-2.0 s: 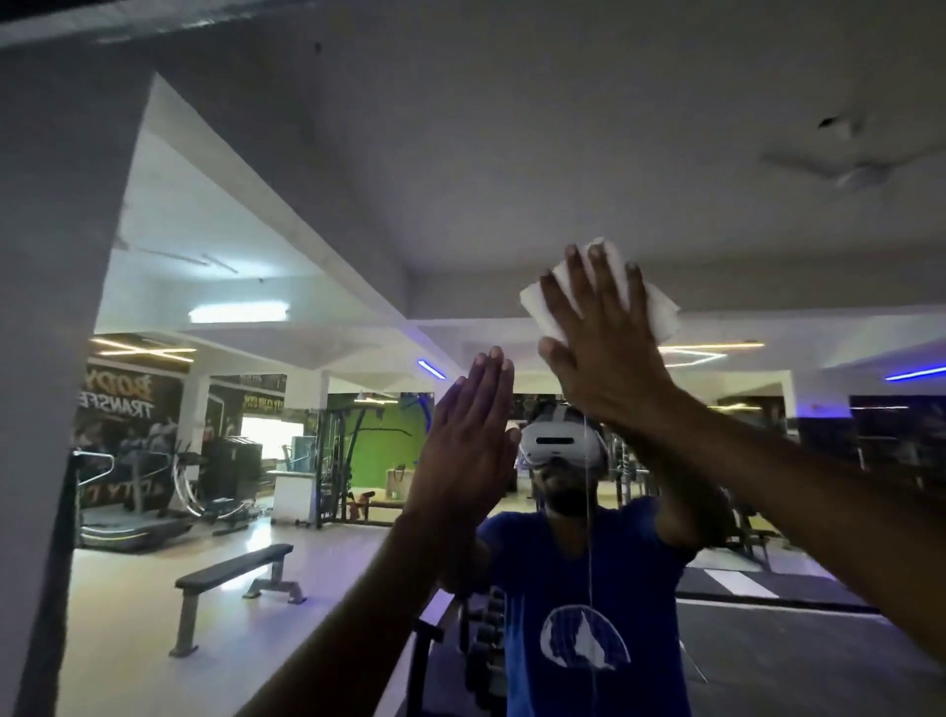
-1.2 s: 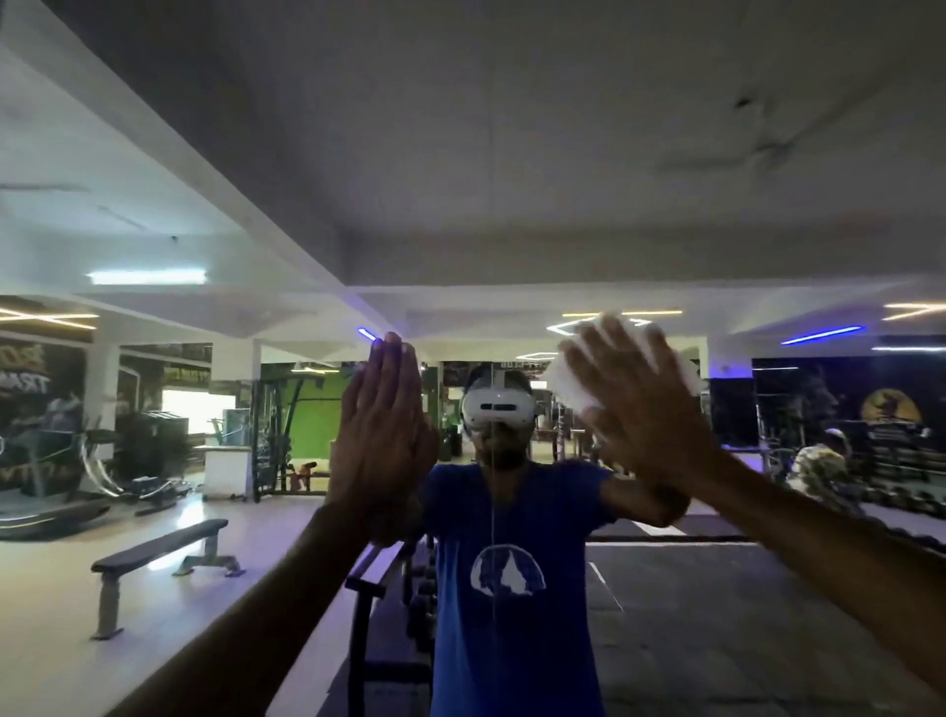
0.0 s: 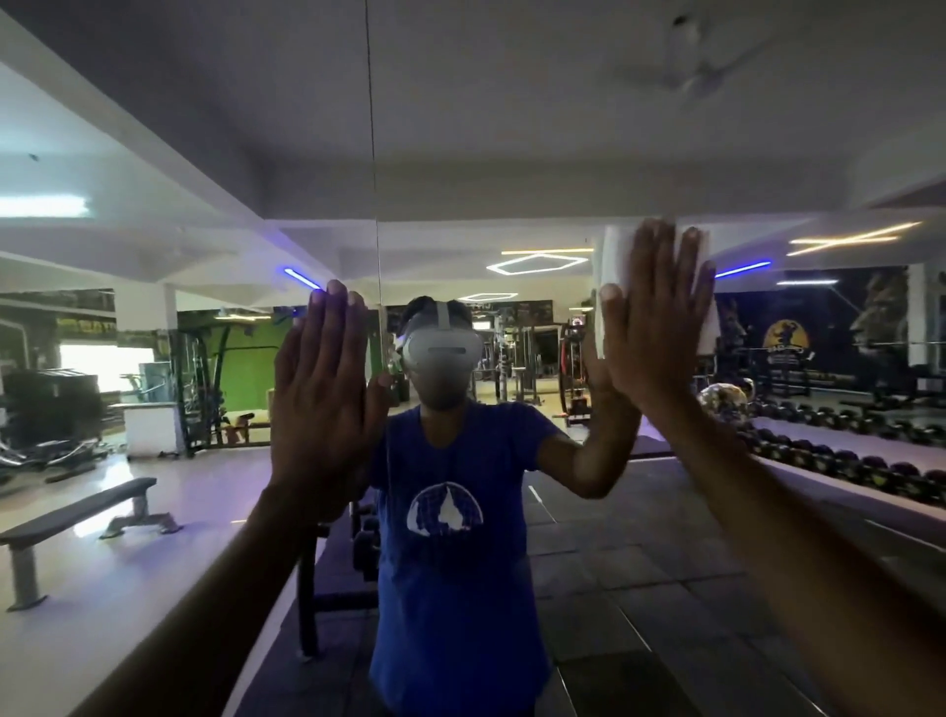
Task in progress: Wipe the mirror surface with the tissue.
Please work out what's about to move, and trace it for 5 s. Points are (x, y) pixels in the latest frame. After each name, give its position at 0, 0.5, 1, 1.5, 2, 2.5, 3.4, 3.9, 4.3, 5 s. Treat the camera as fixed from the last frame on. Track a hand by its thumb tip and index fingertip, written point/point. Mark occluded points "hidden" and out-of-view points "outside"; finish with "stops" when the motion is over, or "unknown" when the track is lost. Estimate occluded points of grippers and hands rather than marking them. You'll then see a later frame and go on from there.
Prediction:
folded white tissue: (658, 290) (665, 333) (494, 340) (558, 364) (627, 404) (654, 420) (396, 414) (324, 369) (251, 401) (206, 382)
left hand: (374, 364)/(347, 297) (375, 377)/(343, 312) (359, 432)/(338, 370) (353, 431)/(339, 371) (373, 481)/(347, 419) (373, 534)/(354, 469) (198, 546)/(164, 467) (160, 538)/(140, 458) (82, 496)/(74, 434) (136, 478)/(50, 396)
right hand: (613, 282)/(654, 232) (626, 321)/(681, 283) (431, 357)/(463, 292) (501, 347)/(550, 299) (580, 398)/(609, 341) (602, 405)/(648, 358) (343, 467)/(302, 406) (275, 417)/(232, 357) (202, 457)/(153, 402) (145, 414)/(126, 326)

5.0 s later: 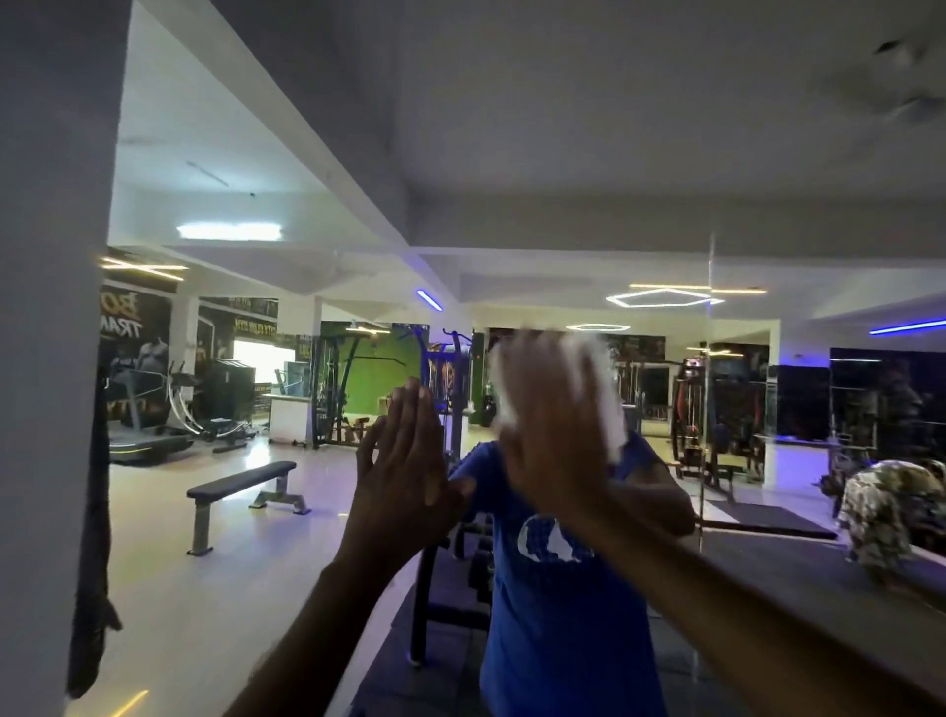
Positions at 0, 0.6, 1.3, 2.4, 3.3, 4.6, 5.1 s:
folded white tissue: (560, 398) (577, 386) (545, 382) (562, 410) (468, 581) outside (937, 610)
left hand: (468, 470)/(420, 393) (459, 490)/(415, 403) (458, 493)/(416, 404) (454, 499)/(408, 423) (383, 642)/(340, 546) (695, 652)/(687, 578) (707, 653)/(689, 579)
right hand: (503, 418)/(507, 344) (530, 408)/(515, 341) (487, 401)/(496, 331) (518, 438)/(503, 374) (427, 617)/(412, 547) outside (852, 590)/(918, 542)

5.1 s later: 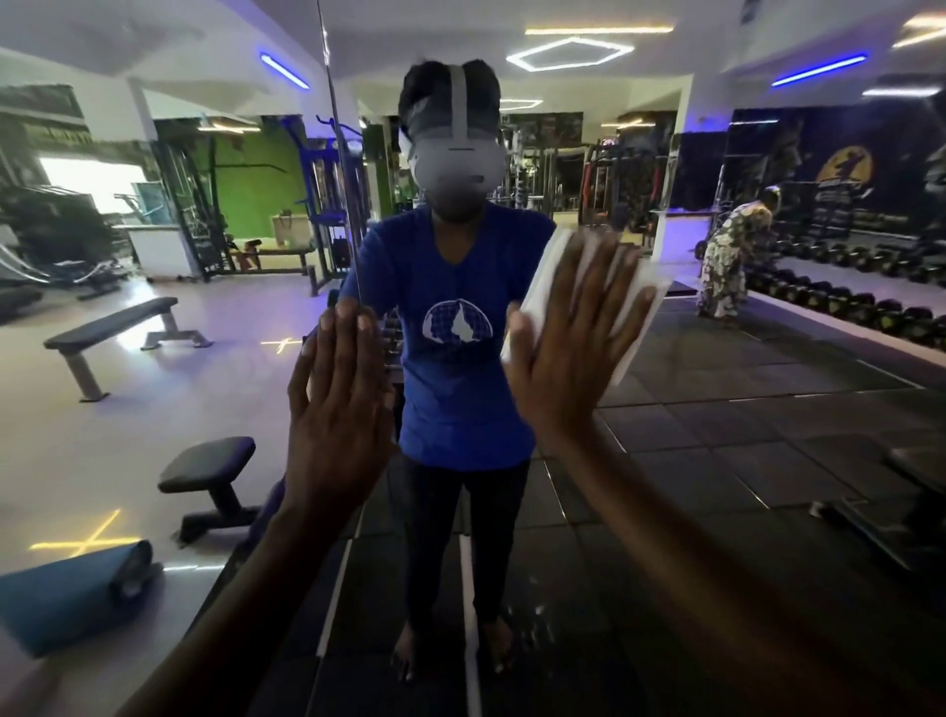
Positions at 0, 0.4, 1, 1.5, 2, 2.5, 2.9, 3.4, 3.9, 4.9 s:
folded white tissue: (585, 308) (543, 302) (556, 396) (569, 494) (533, 548) (394, 517) (331, 531) (251, 492) (201, 442) (143, 482)
left hand: (379, 382)/(353, 317) (367, 387)/(355, 319) (338, 451)/(303, 383) (391, 530)/(353, 476) (393, 528)/(352, 481) (286, 589)/(256, 515) (211, 552)/(182, 497) (143, 527)/(98, 483) (130, 511)/(78, 467) (21, 568)/outside
right hand: (524, 303)/(583, 244) (478, 299)/(528, 233) (509, 381)/(575, 338) (538, 484)/(605, 476) (496, 540)/(562, 525) (346, 560)/(351, 495) (280, 558)/(289, 500) (220, 523)/(192, 469) (182, 454)/(127, 407) (137, 497)/(78, 462)

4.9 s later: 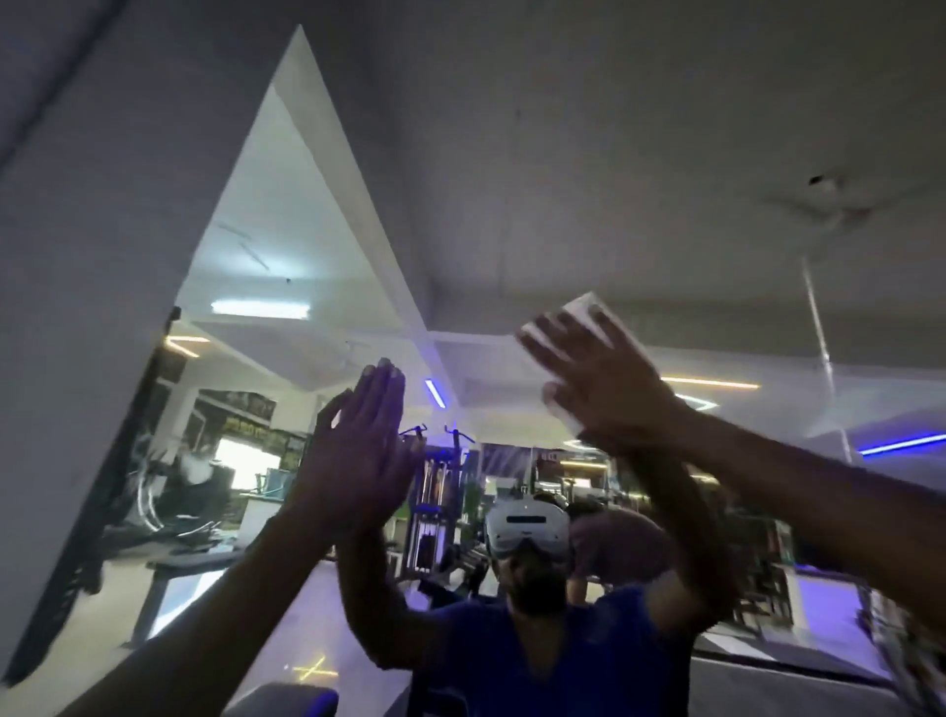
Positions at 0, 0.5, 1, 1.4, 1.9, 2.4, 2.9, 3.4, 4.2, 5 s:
folded white tissue: (582, 355) (563, 368) (587, 395) (584, 442) (603, 367) (670, 339) (645, 328) (642, 322) (594, 578) (863, 419)
left hand: (413, 440)/(392, 383) (400, 452)/(387, 387) (399, 453)/(383, 392) (458, 425)/(443, 376) (462, 440)/(446, 377) (459, 441)/(443, 378) (459, 440)/(443, 378) (455, 439)/(444, 378) (452, 445)/(436, 393) (584, 501)/(559, 426)
right hand: (559, 380)/(540, 325) (538, 416)/(526, 370) (561, 432)/(545, 386) (539, 481)/(525, 410) (562, 388)/(559, 325) (624, 358)/(626, 303) (598, 339)/(605, 281) (584, 325)/(609, 276) (549, 632)/(529, 539) (770, 442)/(792, 369)

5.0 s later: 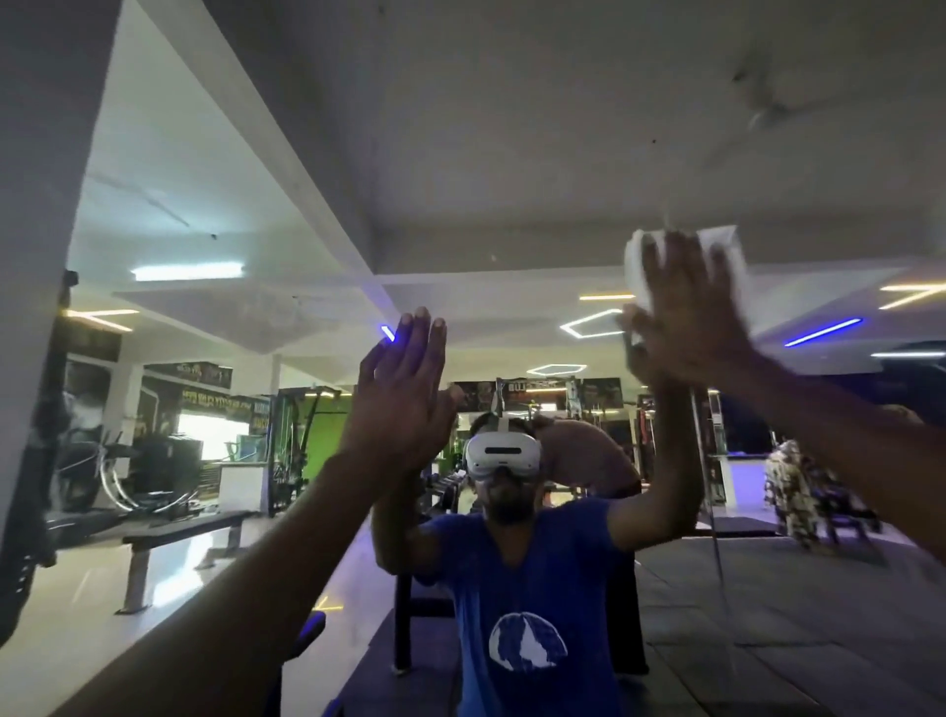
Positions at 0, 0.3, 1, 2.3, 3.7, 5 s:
folded white tissue: (686, 284) (587, 390) (913, 252) (803, 408) (915, 381) (739, 323)
left hand: (455, 386)/(435, 325) (453, 390)/(435, 326) (648, 338)/(621, 281) (663, 353)/(636, 291) (683, 409)/(657, 343) (658, 372)/(641, 311)
right hand: (614, 315)/(636, 249) (550, 434)/(523, 370) (864, 254)/(897, 211) (771, 406)/(799, 351) (864, 363)/(922, 333) (694, 346)/(697, 278)

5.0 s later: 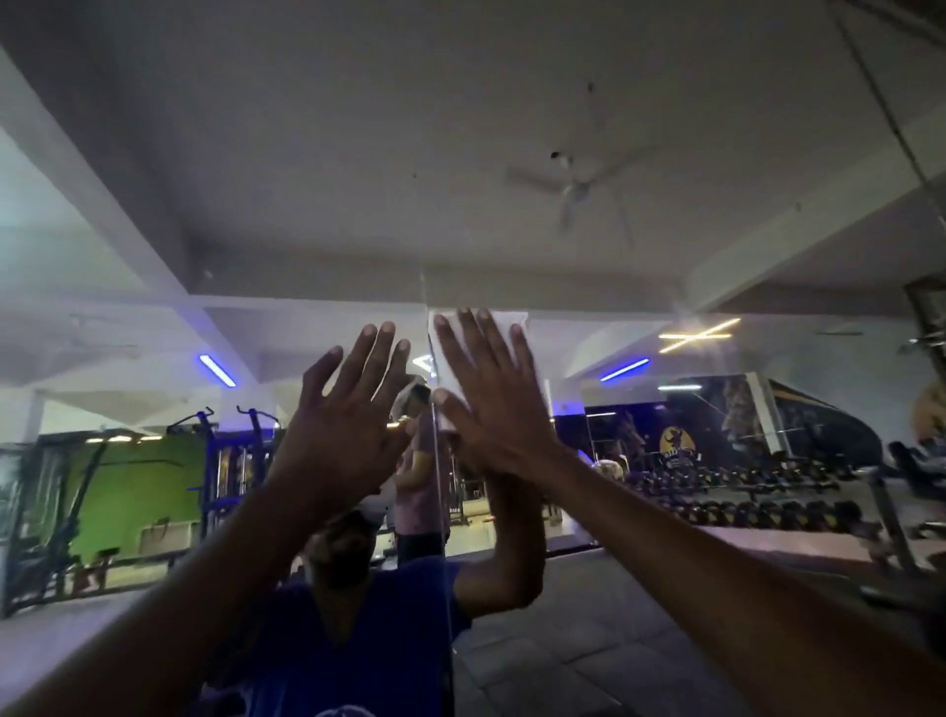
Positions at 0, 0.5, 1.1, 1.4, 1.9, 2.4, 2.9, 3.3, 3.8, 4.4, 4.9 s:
folded white tissue: (482, 362) (549, 632) (584, 532) (593, 601) (619, 623) (601, 622) (629, 663) (615, 549) (611, 594) (574, 523) (608, 566)
left hand: (407, 414)/(394, 347) (364, 518)/(350, 431) (414, 558)/(380, 474) (429, 559)/(386, 472) (436, 580)/(397, 489) (436, 580)/(400, 492) (445, 581)/(401, 492) (446, 581)/(400, 492) (448, 584)/(409, 492) (461, 580)/(434, 493) (461, 582)/(432, 496)
right hand: (440, 385)/(445, 314) (492, 649)/(506, 556) (548, 559)/(544, 481) (544, 618)/(578, 544) (580, 637)/(609, 567) (550, 645)/(581, 564) (580, 668)/(624, 602) (570, 546)/(614, 494) (557, 593)/(612, 534) (537, 536)/(545, 461) (571, 582)/(579, 503)

